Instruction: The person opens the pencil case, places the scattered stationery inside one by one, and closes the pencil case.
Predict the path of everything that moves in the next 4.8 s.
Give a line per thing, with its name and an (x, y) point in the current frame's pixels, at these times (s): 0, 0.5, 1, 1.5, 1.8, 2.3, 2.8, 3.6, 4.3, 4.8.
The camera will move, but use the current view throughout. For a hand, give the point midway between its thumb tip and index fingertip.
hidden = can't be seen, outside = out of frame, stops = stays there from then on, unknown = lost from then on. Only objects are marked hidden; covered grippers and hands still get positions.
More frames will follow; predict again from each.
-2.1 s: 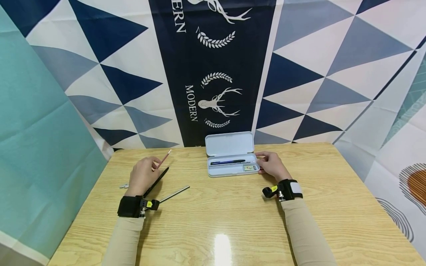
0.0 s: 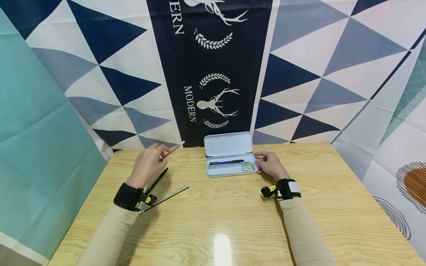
pink pencil with white eraser: (168, 154) (174, 153) (181, 155) (190, 156) (196, 156) (203, 157) (210, 157) (227, 155) (232, 156) (234, 156)
left hand: (173, 155) (178, 154) (185, 157) (194, 157) (199, 157) (208, 158) (215, 157) (230, 156) (235, 156) (238, 156)

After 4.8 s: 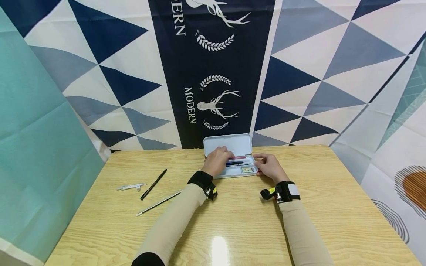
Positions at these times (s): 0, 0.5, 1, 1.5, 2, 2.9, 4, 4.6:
left hand: (237, 158) (238, 159) (237, 160) (237, 160) (237, 160) (239, 159) (240, 165) (234, 176)

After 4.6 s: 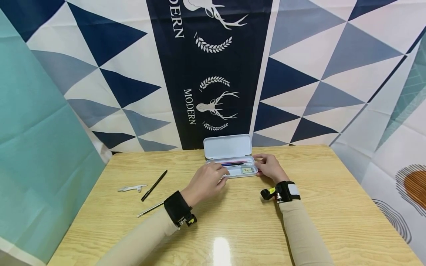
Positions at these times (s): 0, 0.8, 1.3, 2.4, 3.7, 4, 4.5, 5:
black pen: (154, 185) (154, 185) (154, 185) (154, 185) (157, 183) (157, 182) (156, 181) (156, 172)
left hand: (234, 176) (222, 190) (208, 187) (169, 178) (164, 181) (164, 181) (165, 180) (166, 170)

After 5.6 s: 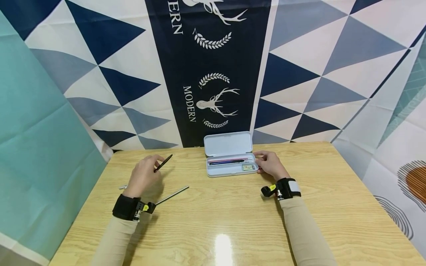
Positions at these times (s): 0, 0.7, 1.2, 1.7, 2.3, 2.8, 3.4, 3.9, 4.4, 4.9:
black pen: (158, 168) (161, 162) (166, 161) (178, 159) (194, 159) (205, 159) (217, 159) (224, 155) (228, 155) (230, 157)
left hand: (167, 165) (167, 161) (174, 160) (185, 158) (199, 159) (211, 159) (222, 160) (229, 154) (232, 155) (232, 157)

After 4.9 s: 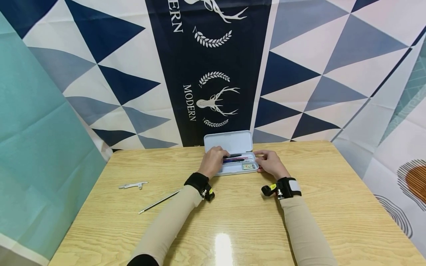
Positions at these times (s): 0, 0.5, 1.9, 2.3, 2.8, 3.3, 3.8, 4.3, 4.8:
left hand: (232, 157) (231, 157) (231, 157) (229, 157) (226, 160) (222, 164) (205, 168) (186, 170) (168, 172)

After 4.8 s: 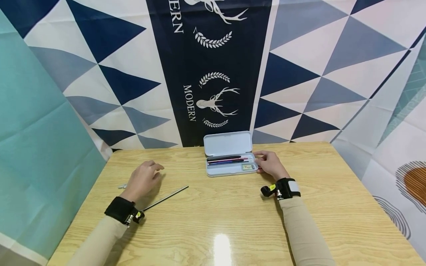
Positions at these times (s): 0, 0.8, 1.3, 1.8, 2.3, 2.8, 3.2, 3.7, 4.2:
white drawing compass: (124, 186) (124, 186) (133, 185) (133, 184) (135, 183) (135, 179) (142, 176) (152, 172) (167, 171)
left hand: (167, 172) (142, 181) (138, 185) (138, 186) (137, 185) (138, 181) (145, 178) (155, 174) (170, 173)

